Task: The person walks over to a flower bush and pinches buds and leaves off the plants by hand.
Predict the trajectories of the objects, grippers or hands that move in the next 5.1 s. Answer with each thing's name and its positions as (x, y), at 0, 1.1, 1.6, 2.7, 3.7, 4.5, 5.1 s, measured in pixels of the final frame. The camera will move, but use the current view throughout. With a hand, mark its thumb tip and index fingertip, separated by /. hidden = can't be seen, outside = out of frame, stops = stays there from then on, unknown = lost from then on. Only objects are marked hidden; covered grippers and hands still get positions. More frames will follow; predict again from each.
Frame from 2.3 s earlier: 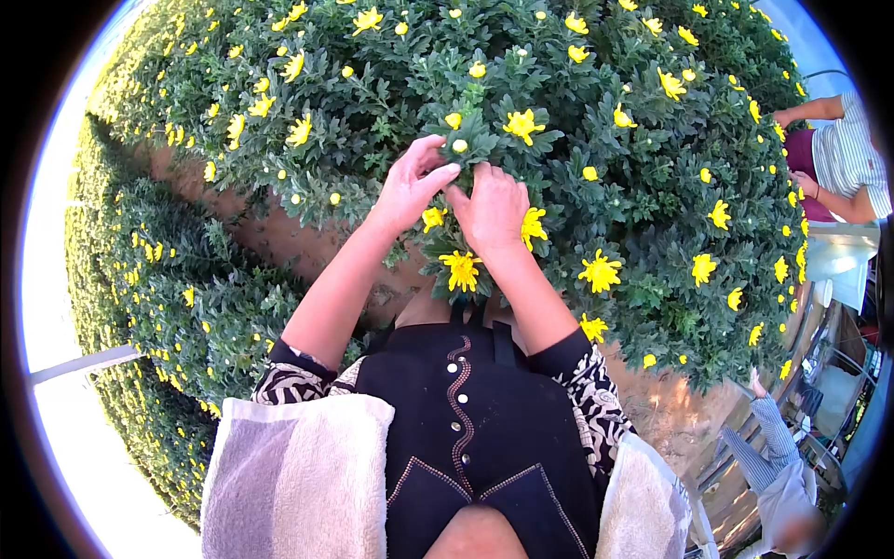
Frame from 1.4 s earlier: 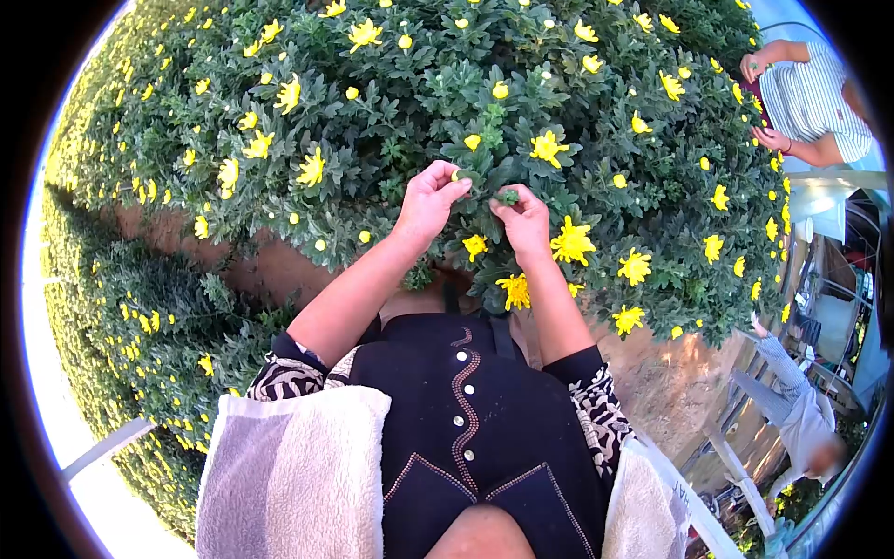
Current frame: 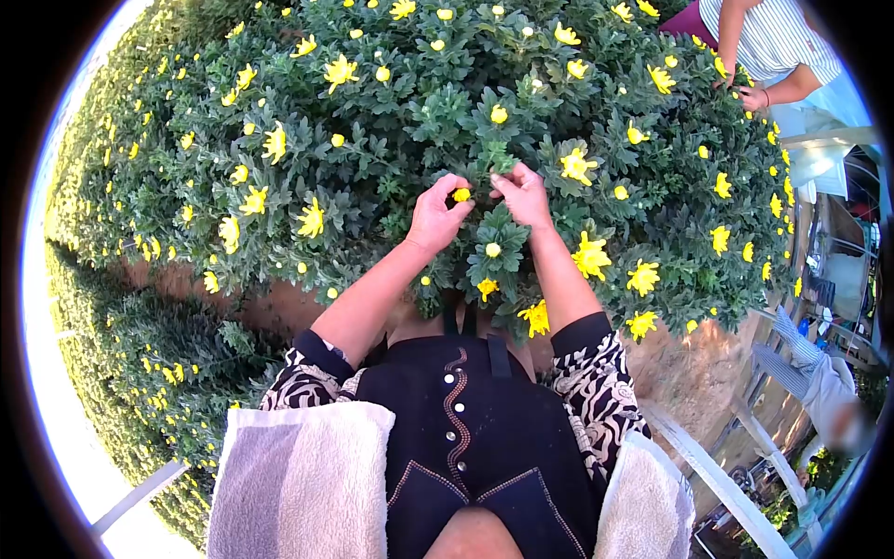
yellow bud on leafy stem: (499, 115) (499, 115) (473, 130) (470, 151) (504, 180) stops
small white bud on leafy stem: (536, 84) (536, 84) (536, 84) (536, 84) (536, 84) (543, 133) (547, 129)
left hand: (470, 203)/(466, 191) (458, 174)/(463, 176) (481, 138)/(468, 110) (486, 161)/(479, 161) (490, 153)/(491, 147) (495, 134)/(498, 137) (508, 130)/(507, 131)
right hand: (485, 180)/(488, 176) (489, 147)/(507, 136) (487, 154)/(486, 143) (513, 188)/(518, 185) (507, 124)/(510, 112) (518, 152)/(523, 143) (513, 149)/(520, 136)

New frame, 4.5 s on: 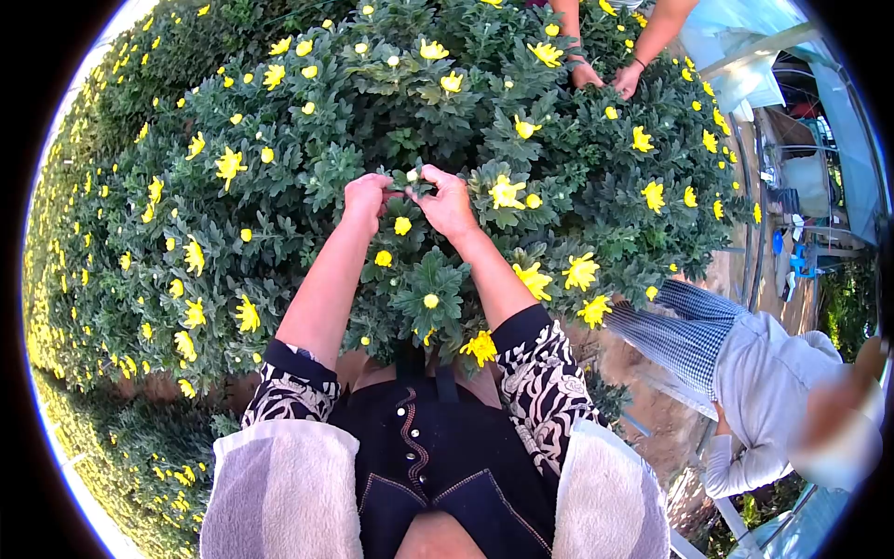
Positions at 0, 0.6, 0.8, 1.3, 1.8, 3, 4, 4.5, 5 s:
small white bud on leafy stem: (412, 176) (413, 175) (423, 176) (435, 176) (446, 140) (390, 125) stops
left hand: (387, 177)/(391, 179) (395, 171)/(395, 173) (402, 171)/(405, 173) (411, 175)/(415, 176) (385, 201)/(383, 205) (338, 187)/(325, 167) (330, 184)/(327, 183) (343, 186)/(341, 184) (338, 184)/(335, 182)
right hand: (410, 192)/(411, 181) (404, 189)/(407, 174) (411, 188)/(414, 173) (419, 183)/(424, 170) (427, 168)/(451, 146) (349, 175)/(343, 163) (336, 197)/(337, 179) (365, 181)/(376, 182) (352, 173)/(356, 162)

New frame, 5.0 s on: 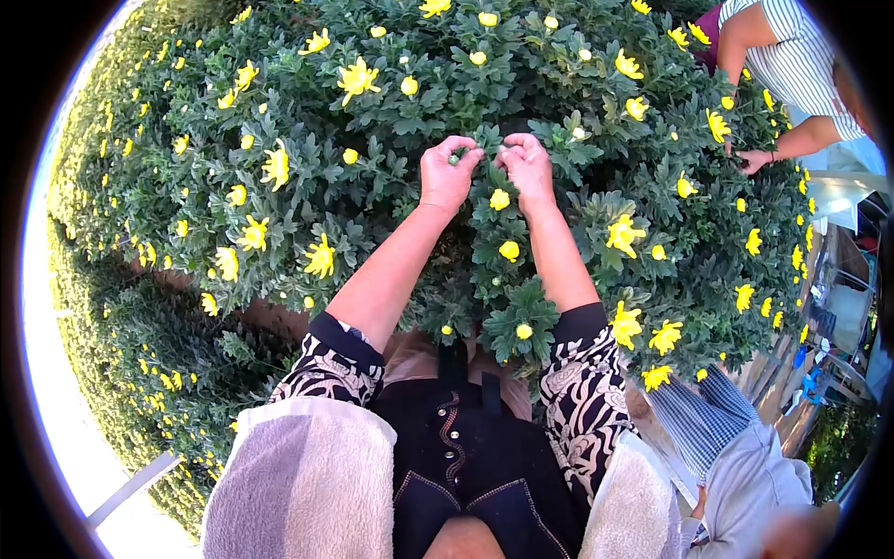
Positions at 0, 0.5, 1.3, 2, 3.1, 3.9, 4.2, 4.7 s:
left hand: (478, 154)/(474, 150) (490, 163)/(488, 158) (494, 159)/(490, 153) (498, 182)/(474, 143) (399, 398)/(401, 395) (381, 381)/(381, 377) (370, 390)/(369, 386) (349, 349)/(351, 345)
right hand: (497, 149)/(504, 139) (489, 140)/(489, 136) (503, 169)/(505, 154) (507, 174)/(523, 147) (629, 108)/(649, 108) (633, 130)/(650, 124) (633, 135)/(644, 127) (658, 341)/(664, 326)

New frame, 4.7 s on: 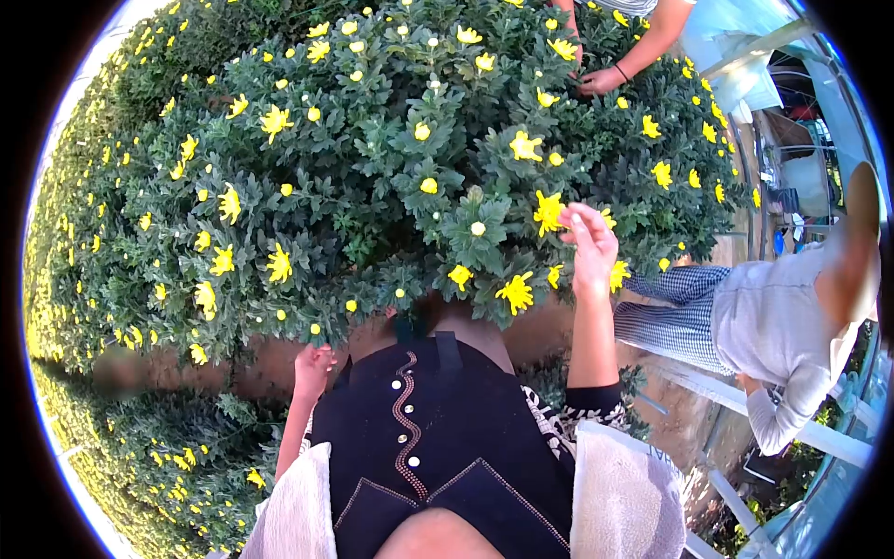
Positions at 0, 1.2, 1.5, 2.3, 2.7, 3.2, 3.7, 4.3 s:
small yellow flower on stem: (460, 277) (460, 277) (460, 277) (460, 277) (460, 277) (459, 271) (434, 305) (457, 317)
left hand: (328, 352)/(329, 349) (432, 268)/(424, 244) (453, 235)/(451, 228) (440, 231)/(434, 221) (449, 232)/(442, 220) (454, 297)/(451, 260) (444, 312)/(439, 297) (457, 324)/(457, 307)
right hand: (574, 218)/(574, 205) (482, 338)/(468, 323) (489, 247)/(503, 221) (454, 225)/(462, 200) (452, 240)/(450, 218) (469, 281)/(465, 261) (482, 249)/(479, 252) (457, 287)/(452, 284)

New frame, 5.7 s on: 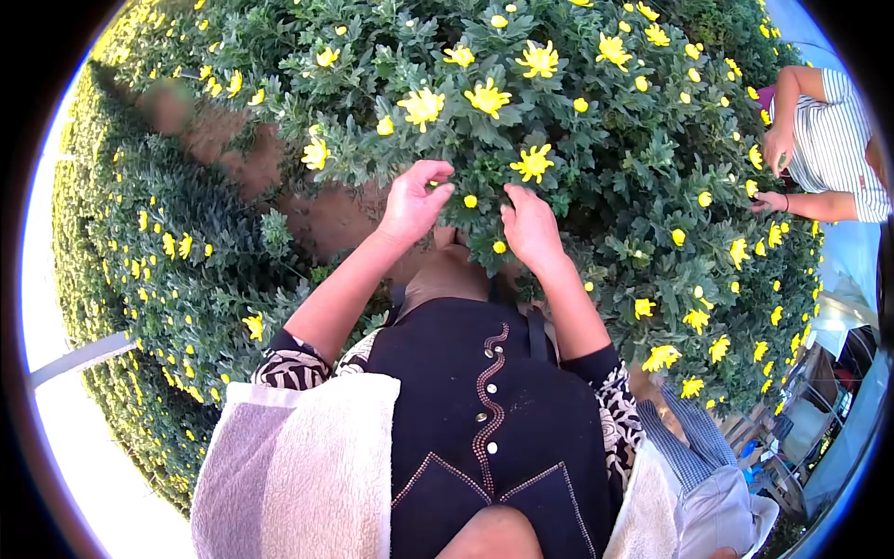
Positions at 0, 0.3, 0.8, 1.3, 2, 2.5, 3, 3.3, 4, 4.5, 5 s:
large yellow flower on stem: (422, 108) (422, 108) (422, 108) (422, 108) (422, 108) (422, 108) (422, 108) (422, 108) (422, 108) (397, 79) (364, 77)
left hand: (448, 186)/(449, 170) (468, 174)/(467, 146) (474, 173)/(473, 161) (479, 173)/(481, 165) (485, 171)/(486, 165) (489, 173)/(493, 165) (473, 177)/(481, 165) (488, 176)/(494, 167) (428, 147)/(417, 144) (416, 94)/(411, 87) (385, 97)/(380, 91)
right hand: (508, 208)/(511, 187) (491, 172)/(500, 160) (500, 181)/(511, 187) (504, 173)/(504, 173) (501, 179)/(502, 178) (502, 175)/(505, 173) (499, 181)/(504, 183) (496, 183)/(500, 183) (476, 164)/(479, 156) (468, 118)/(471, 128) (462, 130)/(464, 127)

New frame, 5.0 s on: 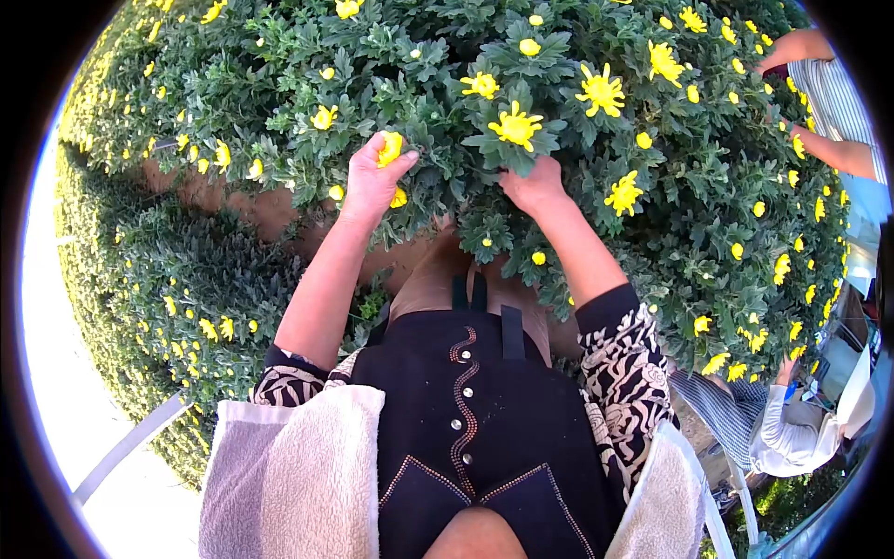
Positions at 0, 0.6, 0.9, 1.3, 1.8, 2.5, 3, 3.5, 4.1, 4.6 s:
large yellow flower on stem: (390, 148) (419, 172) (406, 157) (429, 155) (421, 166) (456, 207) stops
left hand: (416, 156)/(407, 149) (439, 181)/(431, 170) (431, 162)/(419, 158) (457, 162)/(441, 162) (451, 172)/(440, 167) (472, 184)/(478, 172) (459, 183)/(462, 175) (459, 197)/(466, 186) (451, 209)/(463, 197) (462, 205)/(468, 196)
right hand: (506, 167)/(505, 160) (512, 149)/(518, 144) (496, 180)/(500, 166) (467, 175)/(482, 152) (497, 181)/(503, 170) (482, 144)/(488, 126) (517, 140)/(525, 143) (490, 159)/(484, 141) (479, 179)/(460, 165) (493, 142)/(506, 130)

